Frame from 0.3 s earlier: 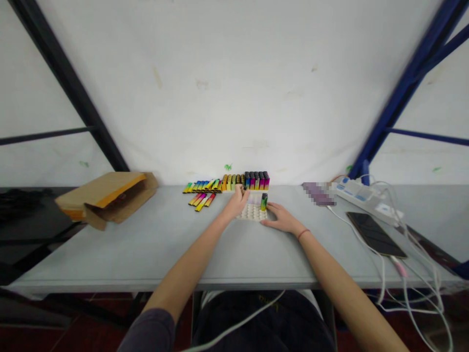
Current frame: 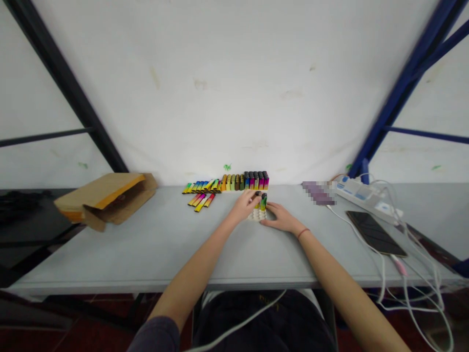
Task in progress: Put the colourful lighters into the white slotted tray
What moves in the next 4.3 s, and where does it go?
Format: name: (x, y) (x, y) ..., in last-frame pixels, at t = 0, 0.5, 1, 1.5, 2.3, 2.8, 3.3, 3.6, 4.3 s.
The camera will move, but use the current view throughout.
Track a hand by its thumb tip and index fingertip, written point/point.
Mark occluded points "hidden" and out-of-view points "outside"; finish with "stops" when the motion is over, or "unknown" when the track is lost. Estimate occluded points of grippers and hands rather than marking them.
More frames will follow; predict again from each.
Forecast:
yellow gradient lighter: (259, 198) (263, 206) stops
red and yellow lighter: (210, 200) (210, 200) (210, 200) (219, 198) (233, 193) (230, 192) (227, 191) (227, 192) (238, 194)
left hand: (261, 197)/(262, 197) (264, 206)/(266, 201) (240, 194)/(242, 190) (218, 202)/(218, 199) (239, 190)/(238, 194) unknown

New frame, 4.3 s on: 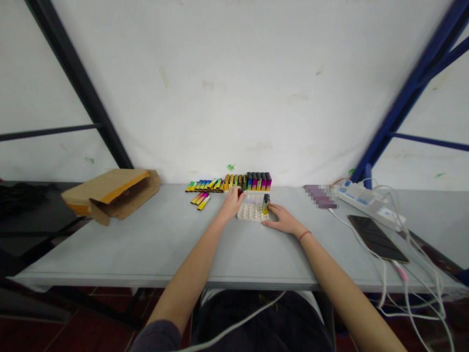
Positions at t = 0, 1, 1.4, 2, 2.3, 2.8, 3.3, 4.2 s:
white slotted tray: (253, 211) (260, 218) (261, 218) (252, 211) stops
red and yellow lighter: (240, 194) (265, 208) stops
yellow gradient lighter: (204, 202) (204, 202) (204, 202) (205, 199) (205, 198) (211, 200) (231, 195) (235, 197)
left hand: (244, 193)/(243, 192) (266, 208)/(269, 203) (267, 209)/(271, 202) (209, 199)/(210, 200) (207, 200)/(206, 199) (213, 202)/(212, 205) (233, 190)/(230, 189) (236, 184)/(236, 189)

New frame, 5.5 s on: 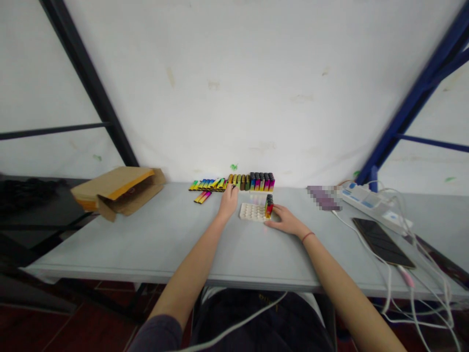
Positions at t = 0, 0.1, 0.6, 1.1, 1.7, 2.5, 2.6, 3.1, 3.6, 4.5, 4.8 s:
yellow gradient lighter: (234, 189) (232, 188) (250, 194) (264, 205) (265, 208) stops
purple and yellow lighter: (205, 198) (205, 198) (205, 198) (205, 198) (205, 198) (215, 198) (218, 199) (235, 192) (235, 192) (236, 192) (239, 193)
left hand: (235, 188)/(235, 193) (234, 187)/(234, 192) (254, 195)/(252, 192) (262, 200)/(265, 200) (264, 207)/(269, 202) (221, 195)/(215, 200) (222, 199)/(217, 202) (240, 194)/(236, 191) unknown

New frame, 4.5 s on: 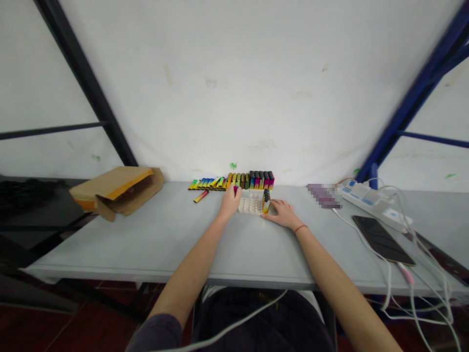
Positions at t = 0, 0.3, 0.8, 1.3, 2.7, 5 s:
purple and yellow lighter: (235, 191) (239, 192) (240, 192) (250, 196) (256, 199) (256, 199)
red and yellow lighter: (201, 197) (201, 197) (201, 197) (201, 197) (201, 197) (228, 193)
left hand: (239, 189)/(239, 193) (243, 190)/(240, 194) (247, 191)/(243, 189) (251, 196)/(254, 191) (230, 189)/(230, 183) (223, 184)/(231, 194)

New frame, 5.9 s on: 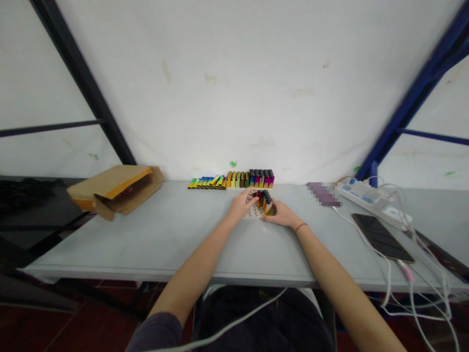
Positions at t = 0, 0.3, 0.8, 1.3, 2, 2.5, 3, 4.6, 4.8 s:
blue gradient lighter: hidden hidden hidden hidden (204, 187) (213, 199) (222, 203) (237, 201) (242, 192)
green and yellow lighter: hidden hidden hidden hidden (179, 187) (182, 195) hidden (198, 195) (198, 195)
left hand: (257, 199)/(258, 193) (258, 199)/(263, 196) (207, 178)/(208, 173) (201, 183)/(203, 180) (197, 191)/(198, 188) (210, 204)/(207, 198) unknown

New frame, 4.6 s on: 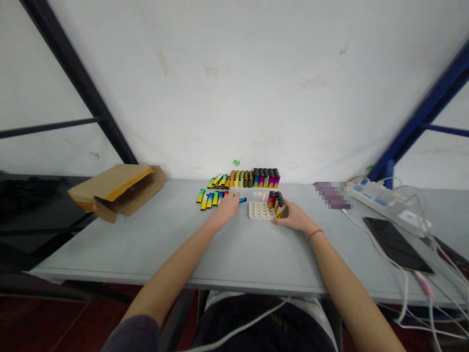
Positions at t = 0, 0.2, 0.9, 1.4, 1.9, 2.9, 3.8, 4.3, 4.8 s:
blue gradient lighter: (241, 200) (245, 192) (240, 196) (235, 199) (239, 196) (271, 201) stops
red and yellow lighter: (225, 195) (225, 195) (225, 195) (225, 195) (225, 195) (225, 195) (241, 192) (238, 197) (236, 198)
left hand: (240, 202)/(241, 198) (249, 195)/(249, 195) unknown

